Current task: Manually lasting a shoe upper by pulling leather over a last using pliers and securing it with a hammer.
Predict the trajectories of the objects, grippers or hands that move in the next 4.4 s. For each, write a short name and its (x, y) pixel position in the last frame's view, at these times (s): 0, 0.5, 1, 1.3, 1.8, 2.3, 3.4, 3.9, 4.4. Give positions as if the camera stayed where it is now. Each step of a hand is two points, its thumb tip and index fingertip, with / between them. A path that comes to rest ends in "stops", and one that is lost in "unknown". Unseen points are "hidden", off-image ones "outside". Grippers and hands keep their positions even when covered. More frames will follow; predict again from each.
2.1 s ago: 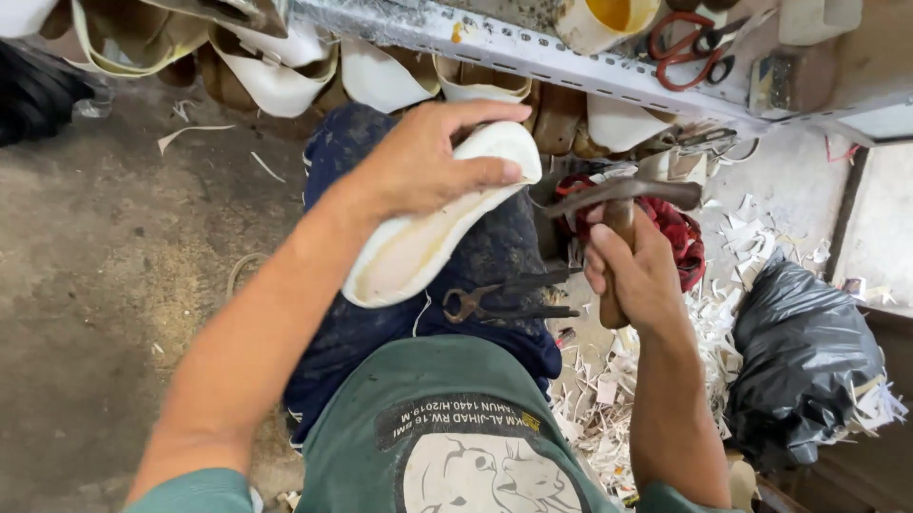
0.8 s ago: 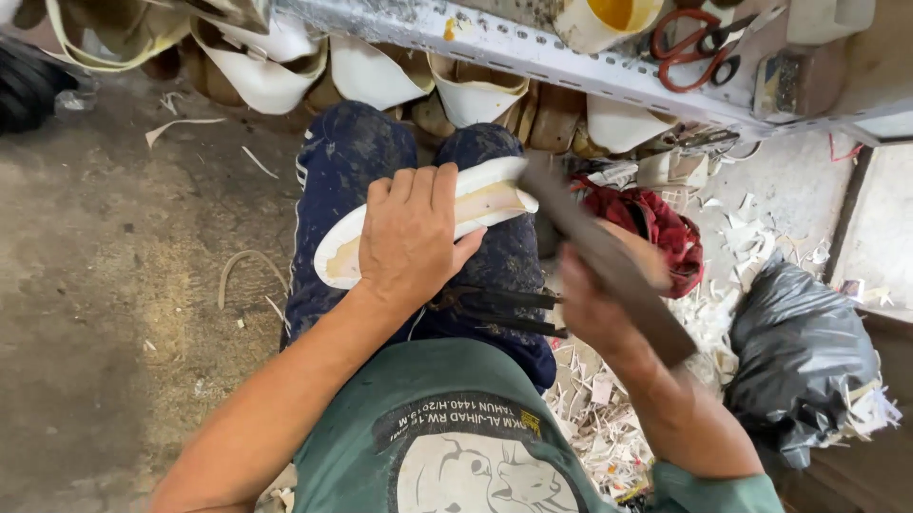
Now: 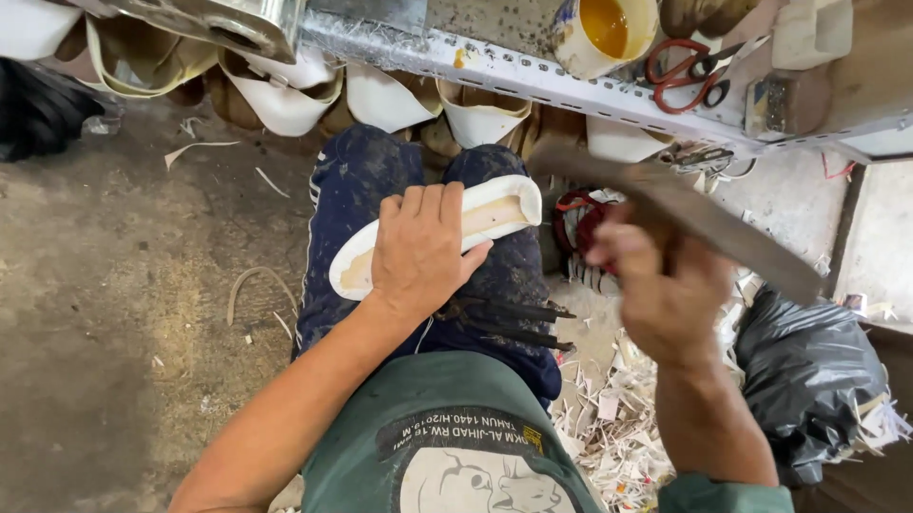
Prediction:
white shoe upper on a last: (435, 235) (429, 232) (437, 232) (436, 231) (437, 231) (442, 228) (458, 225) (466, 217) (458, 258)
cobbler's hammer with wooden handle: (671, 231) (661, 249) (590, 224) (587, 232) (655, 269) (602, 227) (613, 263) (626, 228) (581, 239)
left hand: (488, 239)/(457, 186) (488, 240)/(458, 185) (486, 243)/(460, 186) (490, 240)/(459, 186) (489, 238)/(457, 188) (485, 242)/(458, 185) (518, 236)/(481, 194) (523, 229)/(487, 182) (500, 213)/(472, 161)
right hand: (628, 226)/(626, 213) (591, 238)/(584, 249) (634, 232)/(620, 236) (578, 227)/(585, 224) (601, 234)/(597, 233) (602, 221)/(610, 219) (584, 252)/(581, 246) (592, 235)/(583, 245) (542, 234)/(550, 247)

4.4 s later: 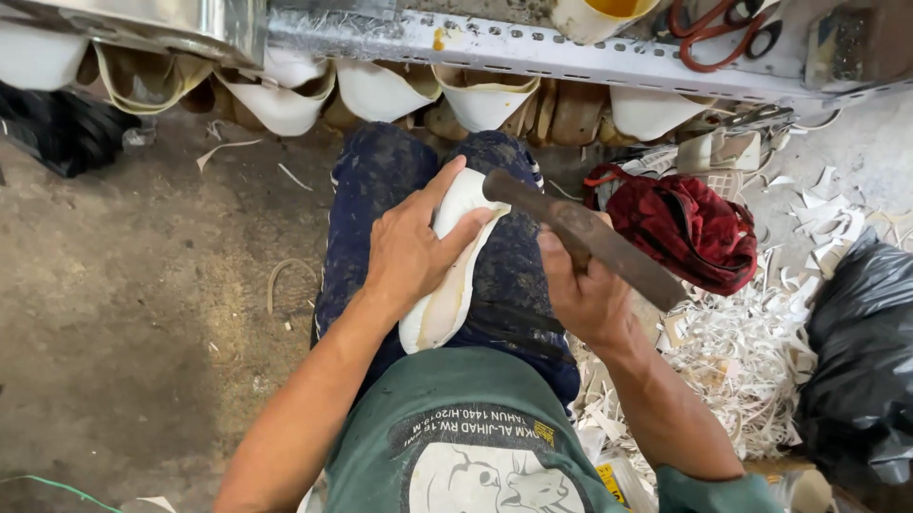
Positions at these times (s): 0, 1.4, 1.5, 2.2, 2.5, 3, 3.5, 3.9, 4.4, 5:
white shoe upper on a last: (448, 262) (431, 268) (433, 272) (436, 264) (435, 269) (435, 271) (430, 273) (422, 277) (424, 291) (371, 247)
cobbler's hammer with wooden handle: (581, 238) (471, 31) stops
dark metal lasting pliers: (514, 333) hidden hidden hidden hidden (565, 359) (550, 342) (547, 346) (559, 335) (399, 316)
left hand: (488, 213)/(461, 156) (424, 206)/(461, 167) (431, 207)/(464, 171) (481, 203)/(485, 193) (474, 203)/(474, 189) (453, 212)/(462, 193) (459, 202)/(465, 202) (433, 196)/(437, 202) (442, 283)/(441, 237) (322, 185)/(315, 130)
right hand: (537, 234)/(550, 245) (459, 215)/(472, 178) (465, 211)/(473, 182) (518, 289)/(520, 263) (505, 345)/(512, 328) (544, 380)/(520, 353) (525, 352)/(513, 345) (536, 347)/(515, 345) (541, 350)/(526, 333) (417, 330)/(394, 319)

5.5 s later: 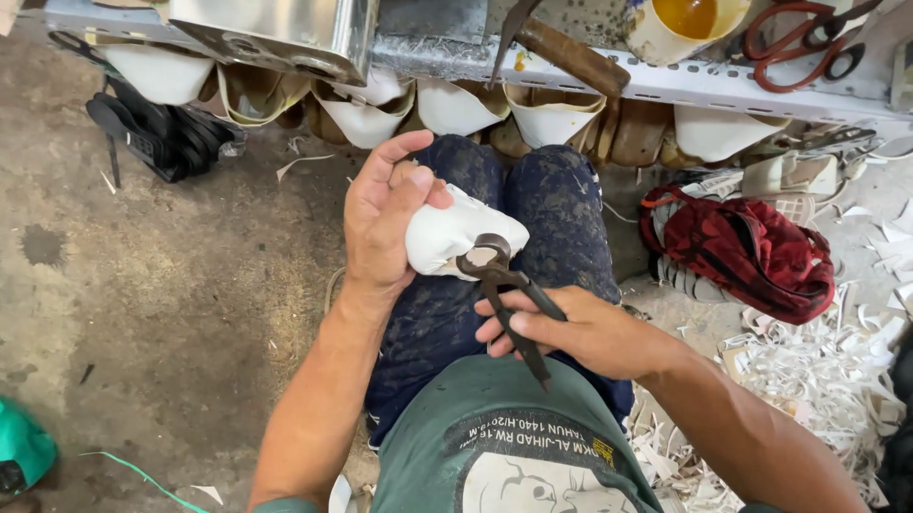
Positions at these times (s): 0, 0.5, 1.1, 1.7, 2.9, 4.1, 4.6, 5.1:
white shoe upper on a last: (461, 234) (469, 249) (446, 233) (446, 231) (466, 235) (464, 243) (463, 253) (458, 255)
dark metal lasting pliers: (508, 295) (535, 337) (503, 313) (485, 312) (457, 302) (464, 306) (459, 311) (451, 312)
left hand: (427, 178)/(429, 137) (419, 185)/(466, 175) (381, 164)/(433, 171) (375, 173)/(419, 169) (416, 242)/(418, 199) (435, 276)/(439, 234) (435, 283)/(436, 248) (424, 276)/(417, 238)
right hand: (513, 317)/(482, 312) (533, 362)/(530, 388) (501, 333)/(498, 347) (485, 323)/(478, 313) (473, 321)/(456, 302) (486, 323)/(485, 312) (479, 325)/(486, 323) (467, 328)/(480, 335)

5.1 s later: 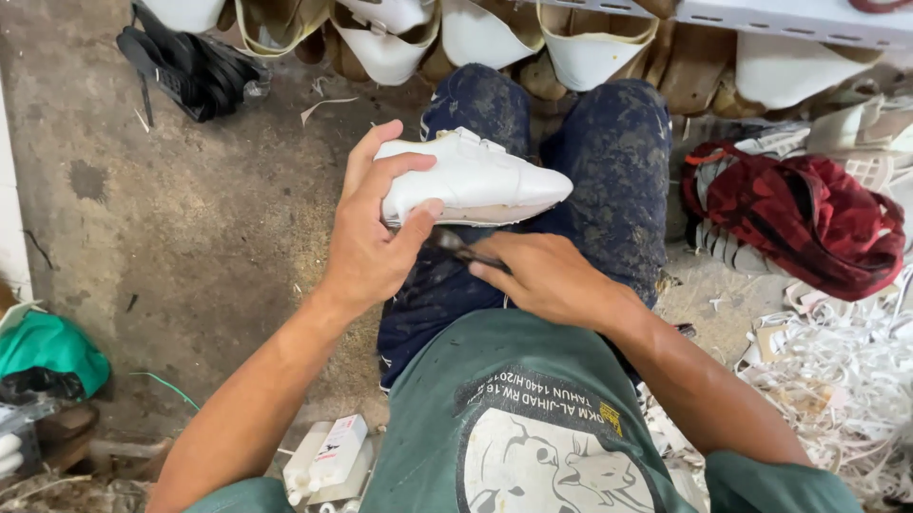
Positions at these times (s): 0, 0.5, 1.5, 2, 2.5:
white shoe upper on a last: (472, 181) (551, 166) (539, 150) (531, 151) (515, 161)
cobbler's hammer with wooden handle: hidden outside (631, 202) (642, 202) (602, 187)
dark metal lasting pliers: (468, 254) (582, 285) stops
left hand: (435, 203)/(428, 160) (482, 154)/(485, 128) (427, 135)/(488, 123) (423, 134)/(483, 122) (411, 136)/(474, 137)
right hand: (481, 266)/(494, 275) outside (568, 190)/(576, 183) (534, 186)/(550, 163) (548, 199)/(561, 181)

